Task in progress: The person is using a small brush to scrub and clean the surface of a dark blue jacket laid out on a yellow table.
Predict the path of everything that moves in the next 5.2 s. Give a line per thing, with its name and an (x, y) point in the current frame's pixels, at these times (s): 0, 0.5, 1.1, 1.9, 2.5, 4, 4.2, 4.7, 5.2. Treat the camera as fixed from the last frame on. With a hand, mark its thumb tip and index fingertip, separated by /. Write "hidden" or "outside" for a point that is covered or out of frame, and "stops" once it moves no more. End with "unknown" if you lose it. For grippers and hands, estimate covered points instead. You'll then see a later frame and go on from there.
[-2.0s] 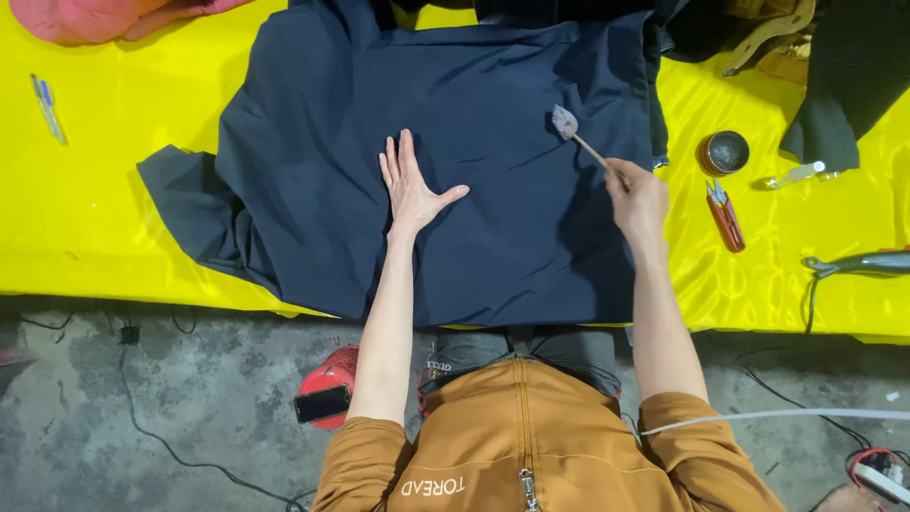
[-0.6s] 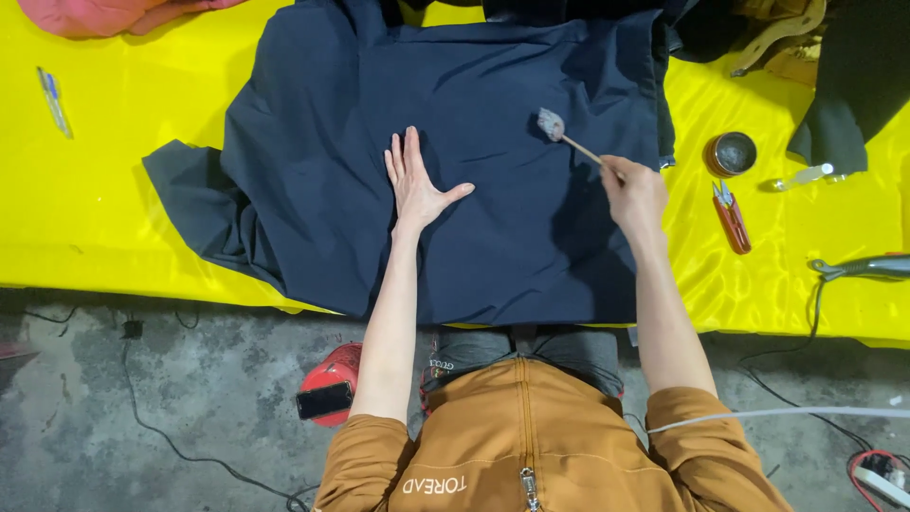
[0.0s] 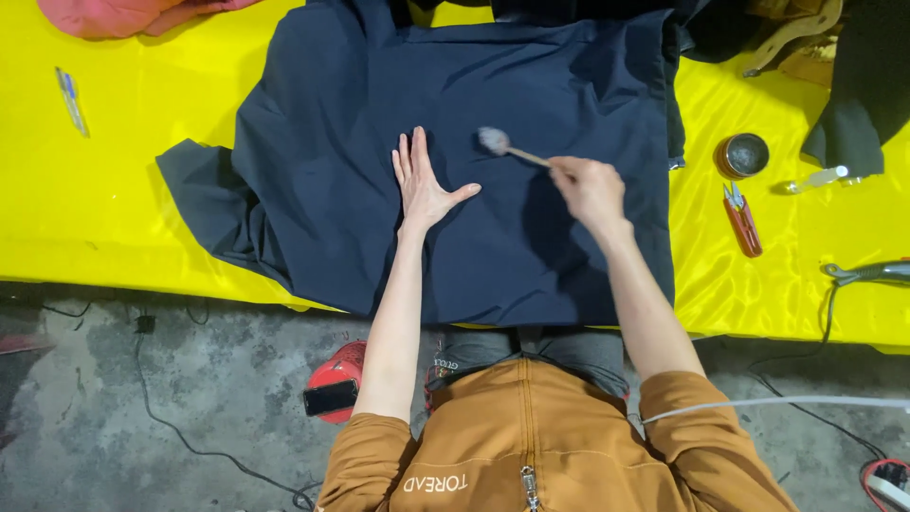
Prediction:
small wooden-handled brush with gray head: (522, 154) (490, 168) (508, 174) (558, 164) (582, 163) (506, 110) (476, 148) (489, 143) (586, 137)
right hand: (557, 169)/(553, 160) (516, 181)/(512, 171) (536, 191)/(533, 182) (590, 179)/(585, 169) (612, 179)/(609, 168) (525, 128)/(523, 118) (500, 159)/(495, 152) (515, 158)/(510, 150) (604, 165)/(603, 153)

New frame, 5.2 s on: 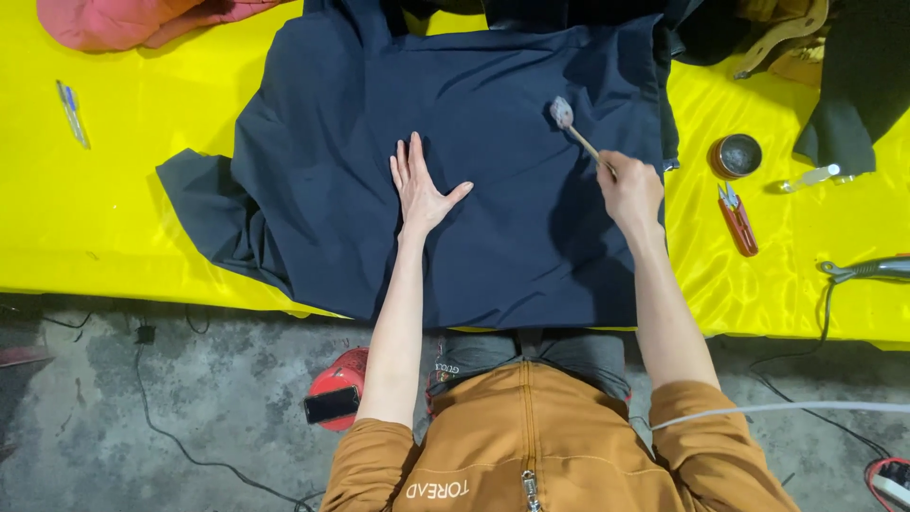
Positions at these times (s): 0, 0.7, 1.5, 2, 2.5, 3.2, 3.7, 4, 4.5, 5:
small wooden-handled brush with gray head: (582, 139) (479, 151) (492, 188) (583, 147) (482, 148) (538, 178) (521, 178) (531, 192) (536, 149) (474, 153)
right hand: (600, 167)/(599, 155) (505, 171)/(500, 160) (518, 204)/(511, 195) (604, 172)/(601, 162) (501, 175)/(494, 154) (563, 203)/(551, 183) (548, 200)/(537, 180) (562, 209)/(549, 192) (560, 175)/(552, 155) (502, 171)/(489, 158)

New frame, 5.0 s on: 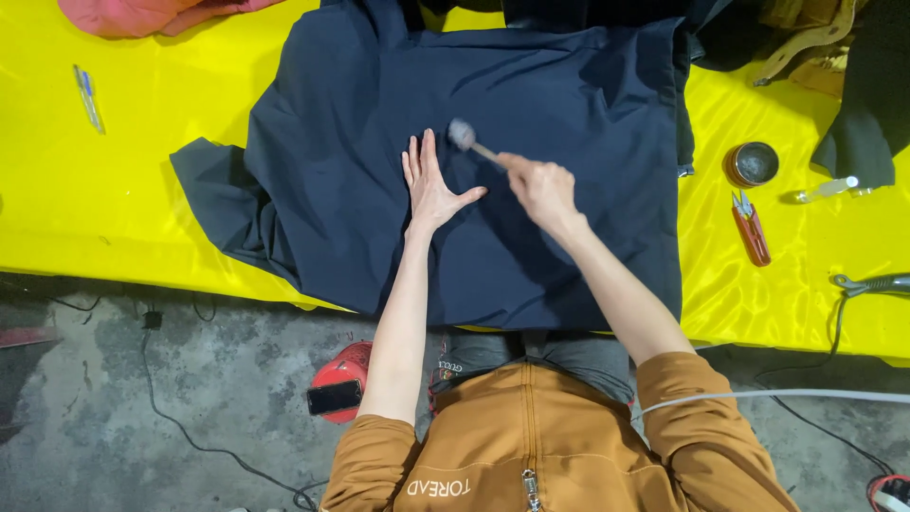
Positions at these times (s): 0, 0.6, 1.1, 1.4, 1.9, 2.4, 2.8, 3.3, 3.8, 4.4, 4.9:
small wooden-handled brush with gray head: (486, 152) (610, 164) (587, 161) (499, 191) (504, 154) (539, 126) (601, 146) (761, 195) (782, 199) stops
right hand: (513, 171)/(501, 157) (627, 195)/(624, 173) (606, 189)/(598, 170) (523, 215)/(513, 199) (526, 182)/(517, 162) (555, 161)/(548, 139) (620, 184)/(611, 163) (769, 217)/(770, 207) (873, 229)/(892, 225) (687, 180)/(683, 167) (785, 234)/(802, 220)

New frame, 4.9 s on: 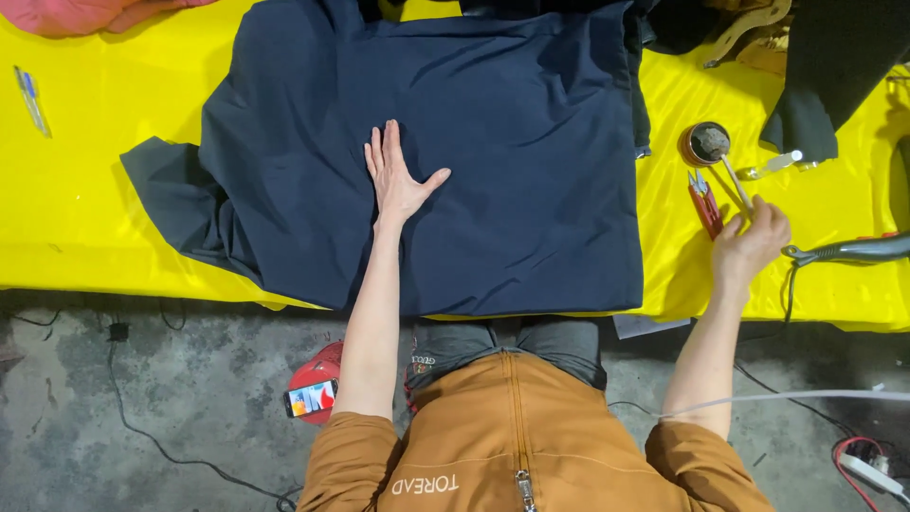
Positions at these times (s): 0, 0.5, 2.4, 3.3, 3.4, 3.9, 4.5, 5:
small wooden-handled brush with gray head: (732, 175) (735, 180) hidden (514, 187) (559, 188) (786, 185) (770, 179) (770, 178)
right hand: (741, 209)/(756, 195) (731, 202)/(733, 202) unknown

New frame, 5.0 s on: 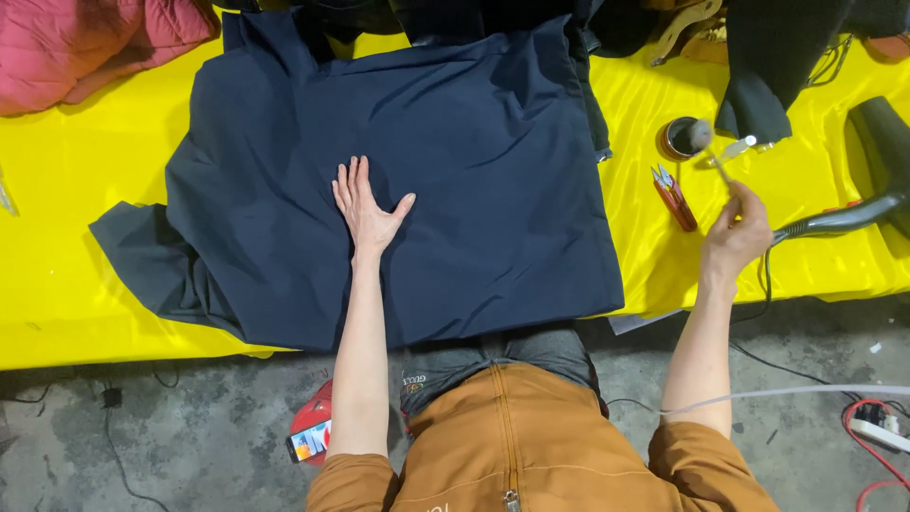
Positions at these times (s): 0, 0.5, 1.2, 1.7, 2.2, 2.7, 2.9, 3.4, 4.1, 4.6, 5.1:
small wooden-handled brush with gray head: (719, 168) (708, 169) (514, 157) (488, 181) (491, 180) (513, 148) (483, 179) (478, 144) (433, 157) (467, 173) (512, 167)
left hand: (414, 193)/(363, 157) (413, 192)/(363, 157) (426, 204)/(368, 159) (425, 205)/(369, 159) (474, 210)/(436, 167) (478, 216)/(432, 177) (478, 217)/(424, 175) (471, 212)/(400, 174) stops
right hand: (736, 191)/(735, 180) (733, 191)/(728, 181) (552, 175)/(545, 163) (519, 201)/(510, 181) (522, 198)/(513, 180) (534, 172)/(526, 158) (519, 185)/(510, 173) (503, 168)/(494, 157) (469, 165)/(462, 156) (508, 179)/(500, 166) (545, 182)/(537, 171)

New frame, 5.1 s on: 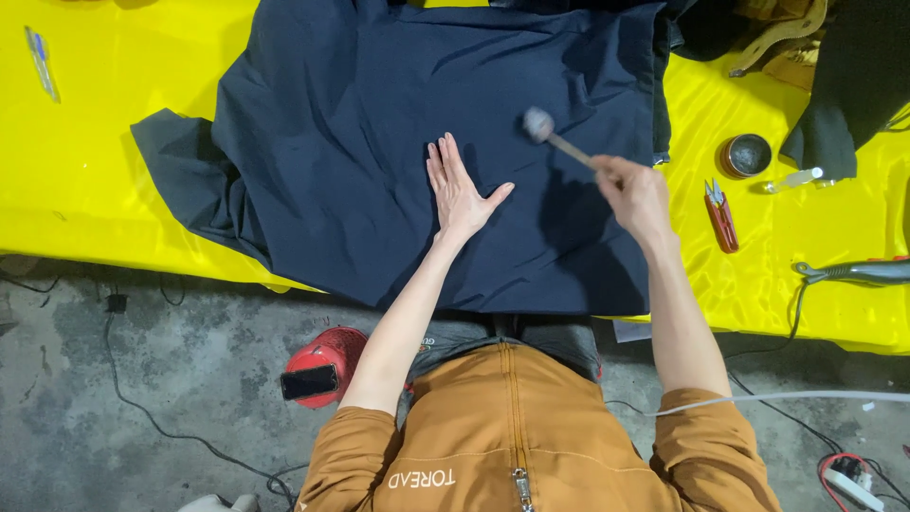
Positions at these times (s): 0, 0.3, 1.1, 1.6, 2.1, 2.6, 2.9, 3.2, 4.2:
small wooden-handled brush with gray head: (569, 148) (563, 157) (577, 131) (516, 157) (536, 120) (484, 124) (535, 121) (757, 80) (558, 149)
right hand: (600, 170)/(594, 157) (602, 176)/(595, 161) (591, 164)/(587, 149) (550, 173)/(545, 161) (544, 151)/(543, 132) (514, 148)/(508, 132) (554, 152)/(550, 139) (732, 162)/(719, 158) (579, 173)/(574, 161)

